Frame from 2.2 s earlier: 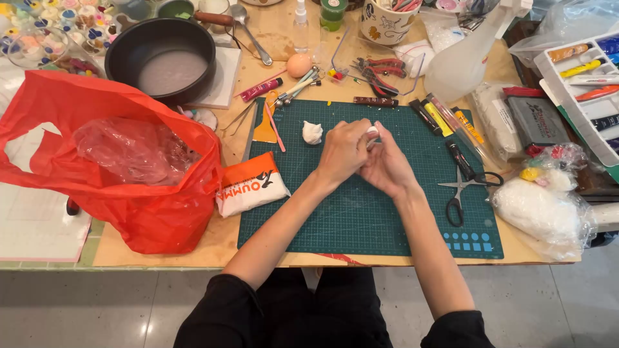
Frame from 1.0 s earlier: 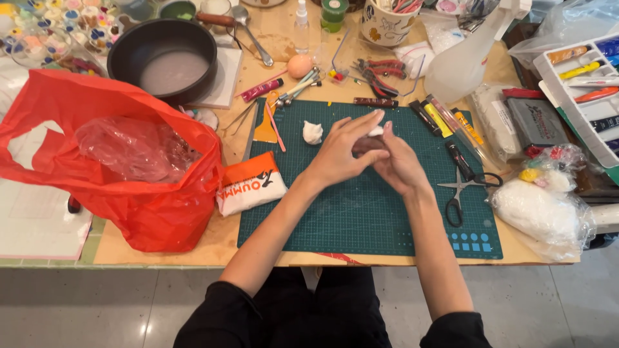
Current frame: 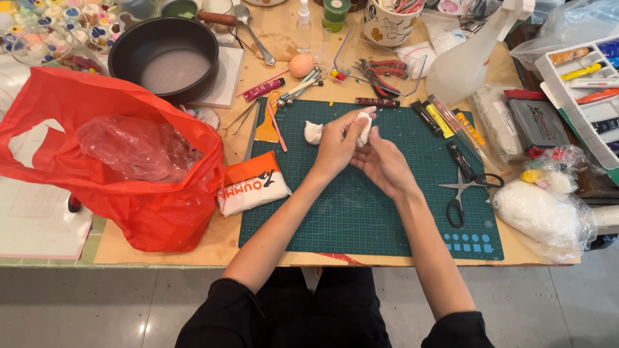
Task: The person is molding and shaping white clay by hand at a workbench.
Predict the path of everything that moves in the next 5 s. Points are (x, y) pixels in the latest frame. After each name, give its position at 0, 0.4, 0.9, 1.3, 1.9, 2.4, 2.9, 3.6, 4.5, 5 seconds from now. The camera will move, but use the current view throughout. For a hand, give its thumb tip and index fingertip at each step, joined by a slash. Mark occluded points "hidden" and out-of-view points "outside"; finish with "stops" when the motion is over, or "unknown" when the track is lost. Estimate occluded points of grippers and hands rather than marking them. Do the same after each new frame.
white clay piece: (365, 130) (366, 138) (373, 135) (365, 143) (374, 134) (372, 129) (375, 134) (369, 140) hidden hidden
left hand: (363, 117)/(372, 107) (370, 131)/(378, 126) (372, 143)/(384, 118) (370, 123)/(367, 123) (377, 139)/(380, 124) (366, 122)/(374, 121) (374, 140)/(383, 131) (386, 149)/(387, 122) (464, 182)/(475, 122) (468, 189)/(483, 138)
right hand: (376, 129)/(352, 138) (373, 133)/(361, 137) (384, 131)/(369, 140) (372, 138)/(360, 148) (387, 127)/(371, 150) (377, 132)/(353, 133) (380, 134)/(357, 136) (379, 131)/(358, 133) (397, 130)/(345, 123) (434, 124)/(382, 104)

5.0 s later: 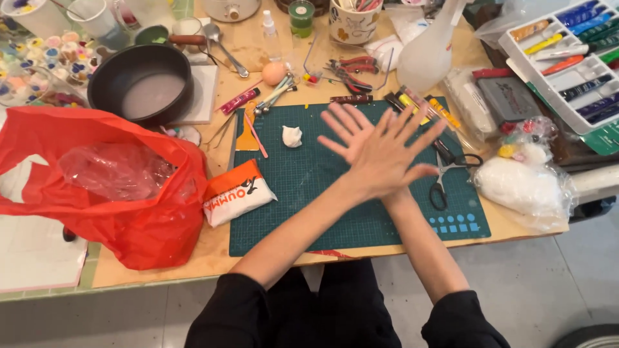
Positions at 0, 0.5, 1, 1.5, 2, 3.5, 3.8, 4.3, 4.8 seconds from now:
left hand: (438, 172)/(443, 121) (418, 178)/(418, 135) (391, 132)/(391, 98) (397, 125)/(395, 83) (425, 156)/(425, 102) (390, 123)/(375, 72) (427, 143)/(412, 76) (418, 131)/(402, 69) (418, 132)/(406, 73)
right hand: (399, 114)/(347, 101) (395, 117)/(363, 100) (391, 110)/(344, 100) (368, 120)/(323, 121) (377, 119)/(328, 116) (417, 102)/(360, 86) (384, 124)/(344, 111) (390, 119)/(338, 109) (398, 114)/(347, 100)

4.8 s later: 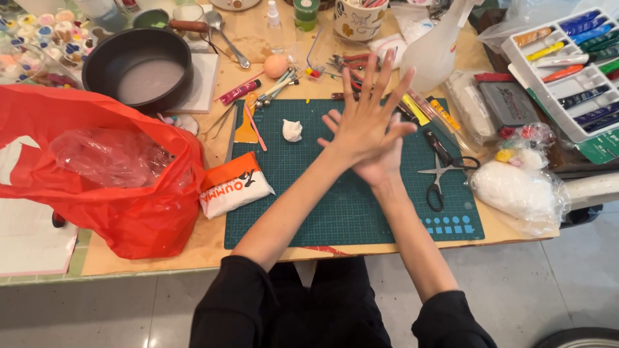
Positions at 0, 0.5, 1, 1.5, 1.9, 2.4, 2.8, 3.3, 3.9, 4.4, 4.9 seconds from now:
white clay piece: hidden hidden hidden hidden hidden hidden hidden hidden (360, 132) (361, 149) hidden
left hand: (423, 130)/(415, 71) (419, 127)/(414, 74) (408, 104)/(401, 54) (397, 118)/(392, 72) (432, 145)/(441, 94) (421, 136)/(426, 84) (415, 153)/(425, 104) (414, 125)/(411, 71) (360, 73)/(334, 28) (442, 189)/(453, 126) (445, 168)/(453, 105)
right hand: (404, 112)/(353, 95) (400, 112)/(352, 96) (373, 113)/(334, 103) (385, 112)/(343, 99) (391, 115)/(337, 110) (414, 108)/(356, 91) (391, 119)/(338, 109) (412, 110)/(352, 94) (372, 108)/(348, 98) (383, 117)/(343, 104) (378, 112)/(337, 99)

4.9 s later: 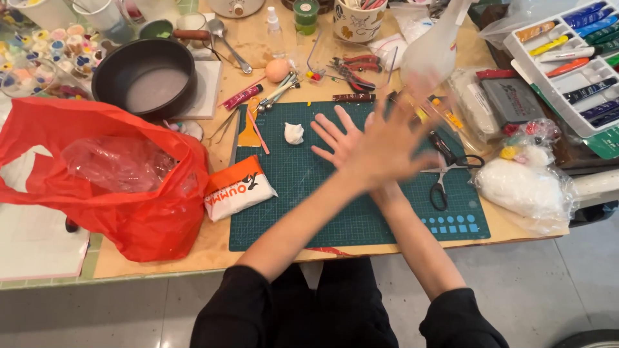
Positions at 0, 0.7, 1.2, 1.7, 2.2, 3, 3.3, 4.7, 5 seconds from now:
left hand: (443, 170)/(450, 107) (413, 175)/(409, 113) (357, 79)/(334, 43) (427, 192)/(432, 128) (446, 194)/(458, 132) (411, 155)/(387, 117) (387, 141)/(374, 115) (415, 145)/(411, 114) (395, 160)/(407, 132)
right hand: (375, 116)/(335, 105) (418, 123)/(366, 94) (360, 115)/(338, 106) (395, 128)/(349, 114) (396, 116)/(343, 105) (400, 116)/(353, 100) (400, 111)/(355, 103) (365, 119)/(333, 109) (380, 111)/(349, 98)

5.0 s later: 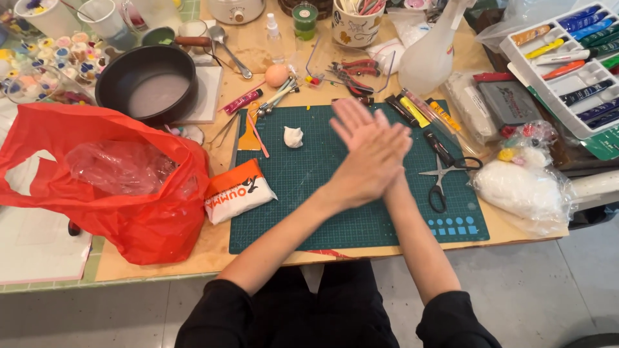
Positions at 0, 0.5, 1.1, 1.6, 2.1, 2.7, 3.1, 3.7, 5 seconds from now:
white clay piece: hidden hidden hidden hidden (360, 136) (362, 128) (359, 120) (353, 124) (372, 99)
left hand: (395, 158)/(406, 129) (420, 167)/(425, 132) (393, 118)/(387, 90) (396, 141)/(396, 108) (373, 87)/(363, 53) (361, 145)/(360, 126) (357, 143)/(353, 98) (353, 136)/(355, 111) outside
right hand: (380, 109)/(349, 96) (368, 112)/(332, 104) (383, 107)/(349, 94) (400, 108)/(369, 91) (365, 117)/(353, 113) (375, 108)/(341, 105) (373, 110)/(347, 112) (367, 113)/(345, 117) (381, 88)/(366, 88)

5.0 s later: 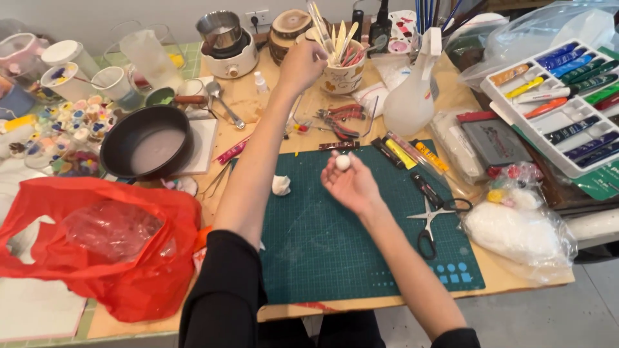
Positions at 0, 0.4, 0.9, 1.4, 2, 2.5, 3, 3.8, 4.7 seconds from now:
white clay piece: (342, 162) (342, 160) (340, 165) (341, 165) (343, 161) (337, 168) (337, 167) (333, 169) (328, 170)
thin pink stick: hidden hidden hidden (335, 42) (307, 58) (324, 157) (331, 169) (330, 168) (324, 170)
left hand: (325, 62)/(326, 56) (347, 39)/(349, 33) (350, 21)/(349, 21) (332, 31)/(332, 30) (297, 88)/(299, 84) (306, 168)/(306, 166) (309, 176)/(308, 176) (308, 175)/(306, 176) (300, 174)/(301, 173)
right hand: (350, 152)/(335, 153) (349, 150)/(335, 152) (346, 155)/(332, 158) (349, 155)/(333, 156) (354, 150)/(334, 153) (348, 158)/(327, 159) (349, 159)/(328, 159) (346, 159)/(325, 160) (370, 160)/(317, 157)

